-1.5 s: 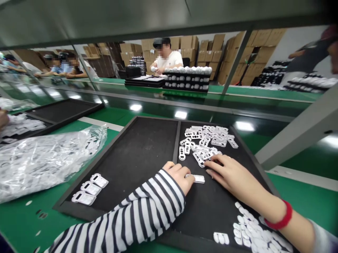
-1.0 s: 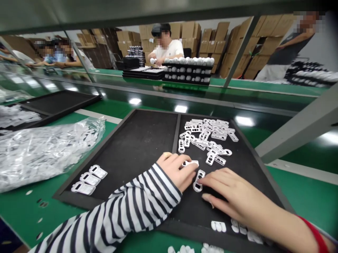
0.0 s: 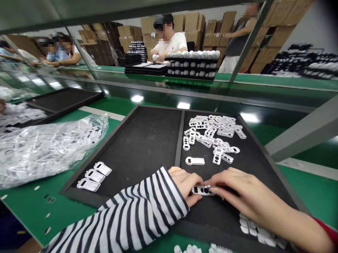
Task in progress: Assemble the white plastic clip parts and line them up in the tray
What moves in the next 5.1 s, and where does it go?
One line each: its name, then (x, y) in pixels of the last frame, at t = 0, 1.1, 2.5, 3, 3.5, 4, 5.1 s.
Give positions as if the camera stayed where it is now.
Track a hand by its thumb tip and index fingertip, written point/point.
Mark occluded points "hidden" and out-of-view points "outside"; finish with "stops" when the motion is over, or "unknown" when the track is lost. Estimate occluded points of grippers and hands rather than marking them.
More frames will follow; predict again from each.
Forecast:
white plastic clip frame: (202, 190) (201, 191) (201, 184) (194, 168) stops
white plastic clip frame: (217, 156) (217, 156) (218, 155) (218, 172) (210, 194) (212, 206) (203, 196)
white plastic clip frame: (225, 157) (225, 157) hidden hidden (227, 164) (229, 167) (229, 167)
white three-button insert: hidden (205, 190) (203, 184) (196, 168) stops
white three-button insert: hidden hidden hidden hidden hidden (247, 197) (206, 196)
left hand: (199, 196)/(201, 187) (201, 195)/(200, 190) (198, 187)/(200, 186) (199, 178)/(201, 166) (212, 208)/(211, 192) (207, 197)/(202, 197) (207, 205)/(202, 191)
right hand: (215, 188)/(209, 188) (218, 194)/(210, 196) (225, 171)/(217, 166) (221, 178)/(216, 172) (219, 180)/(225, 180) (247, 197)/(256, 197) (214, 192)/(209, 197)

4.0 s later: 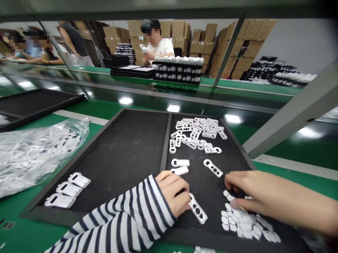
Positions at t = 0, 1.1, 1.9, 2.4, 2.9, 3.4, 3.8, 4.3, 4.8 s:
white plastic clip frame: (197, 209) (189, 199) (189, 189) (186, 182) stops
white plastic clip frame: (213, 168) (213, 168) (212, 168) (202, 197) (196, 200) (192, 200) stops
white three-button insert: (229, 196) (192, 199) (191, 188) (188, 182) stops
white three-button insert: hidden hidden (236, 199) (237, 199) (237, 198) (193, 199) stops
left hand: (192, 200)/(187, 201) (193, 209)/(188, 194) (186, 194)/(185, 191) (190, 199)/(195, 190) (194, 213)/(187, 203) (192, 210)/(185, 203) (193, 211)/(188, 202) (193, 209)/(192, 202) (193, 208)/(192, 201)
right hand: (229, 195)/(237, 195) (199, 195)/(195, 200) (211, 171)/(209, 161) (207, 200)/(195, 189) (239, 194)/(244, 199) (205, 200)/(196, 202) (204, 201)/(197, 206) (207, 202)/(197, 205) (207, 202)/(198, 203)

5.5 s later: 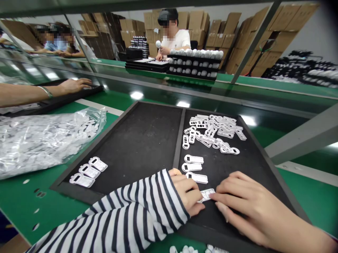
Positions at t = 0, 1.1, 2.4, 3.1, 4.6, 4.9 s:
white plastic clip frame: (205, 195) (199, 181) stops
white plastic clip frame: (230, 150) (228, 152) (216, 204) (214, 214) (204, 204) (205, 204)
white three-button insert: (208, 195) (203, 181) hidden hidden hidden hidden
white three-button insert: hidden hidden hidden (244, 227) (209, 203) (208, 204)
left hand: (205, 206)/(200, 198) (194, 184)/(197, 182) (212, 206)/(220, 183) (211, 206)/(215, 202) (207, 218)/(199, 198) (207, 218)/(199, 199)
right hand: (221, 202)/(211, 204) (233, 159)/(232, 152) (218, 203)/(205, 186) (237, 217)/(245, 223) (215, 203)/(216, 211) (216, 200)/(218, 210)

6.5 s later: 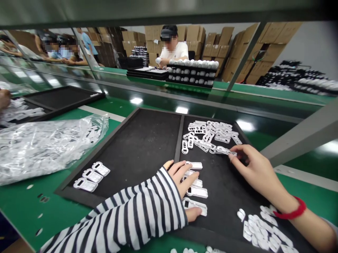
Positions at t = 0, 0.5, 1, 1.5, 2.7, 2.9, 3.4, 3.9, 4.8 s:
white plastic clip frame: (193, 166) (195, 172) (195, 173) (188, 176) (189, 173) stops
white plastic clip frame: (191, 174) (190, 179) (190, 181) (189, 186) (190, 182) stops
white plastic clip frame: (193, 183) (192, 191) stops
white plastic clip frame: (197, 192) (196, 203) (195, 205) stops
white plastic clip frame: (195, 207) (190, 217) stops
white plastic clip frame: (227, 151) (216, 161) (193, 164) (186, 163) (219, 183) (221, 196) (219, 199) (224, 201) (225, 205)
white three-button insert: (199, 208) (193, 217) (193, 217) (193, 217) (193, 217) hidden hidden hidden hidden
small white plastic piece: hidden hidden hidden hidden hidden hidden (246, 216) (283, 193) (333, 214)
left hand: (202, 211)/(199, 174) (199, 204)/(199, 178) (196, 209)/(199, 177) (189, 187)/(183, 188) (199, 192)/(202, 178) (225, 241)/(228, 214) (215, 228)/(220, 215) (217, 235)/(223, 213) (217, 233)/(222, 216)
right hand: (231, 155)/(231, 153) (223, 167)/(218, 160) (200, 167)/(193, 164) (192, 166)/(186, 162) (223, 185)/(217, 184) (236, 206)/(229, 203) (243, 213)/(251, 221) (289, 196)/(278, 196) (258, 204)/(258, 212)

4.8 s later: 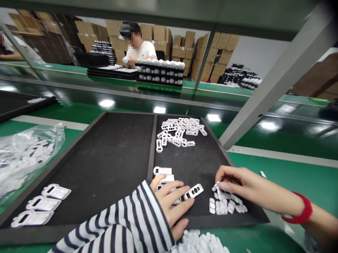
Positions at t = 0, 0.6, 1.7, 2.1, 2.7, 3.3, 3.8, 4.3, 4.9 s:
white plastic clip frame: (193, 193) (193, 193) (192, 193) (193, 192) (193, 164) (164, 165) stops
white plastic clip frame: (159, 145) (159, 145) (159, 145) (159, 145) (159, 145) (159, 147) (191, 180) (191, 179) (190, 183)
white three-button insert: (216, 187) (199, 174) (193, 190) (194, 190) (196, 164) hidden hidden (164, 164) (164, 164)
white three-button insert: hidden hidden hidden hidden hidden hidden hidden (214, 188) (194, 181)
left hand: (190, 220)/(193, 202) (191, 220)/(194, 202) (192, 221)/(195, 201) (194, 221)/(196, 195) (173, 188)/(175, 175) (161, 176)/(165, 167) (170, 183)/(170, 167) (196, 193)/(195, 177) (186, 189)/(185, 183)
right hand: (217, 183)/(219, 189) (206, 176)/(201, 173) (201, 193)/(196, 193) (203, 196)/(198, 198) (198, 166)/(196, 165) (163, 154)/(158, 154) (191, 183)/(193, 185) (219, 188)/(220, 193) (195, 176)/(198, 183)

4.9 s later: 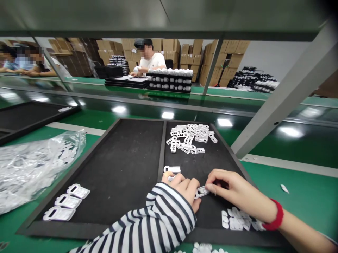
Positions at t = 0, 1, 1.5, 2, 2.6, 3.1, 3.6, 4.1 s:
white plastic clip frame: (201, 192) (201, 191) (191, 164) (172, 162) stops
white plastic clip frame: (173, 146) (173, 146) (173, 146) (173, 147) (216, 181) (212, 190) stops
white three-button insert: (205, 189) (202, 190) (192, 164) (174, 163) stops
white three-button insert: hidden hidden hidden hidden (222, 220) (223, 222) (221, 191) (205, 182)
left hand: (196, 198)/(195, 191) (195, 190)/(197, 193) (220, 224)/(220, 225) (214, 216)/(212, 224) (200, 203)/(201, 205) (212, 211)/(211, 205) (207, 205)/(208, 207) (207, 201)/(213, 204)
right hand: (206, 184)/(209, 192) (208, 193)/(199, 194) (196, 166)/(196, 169) (177, 152)/(170, 151) (211, 183)/(215, 186) (228, 218)/(224, 223) (223, 191)/(218, 191) (206, 181)/(200, 179)

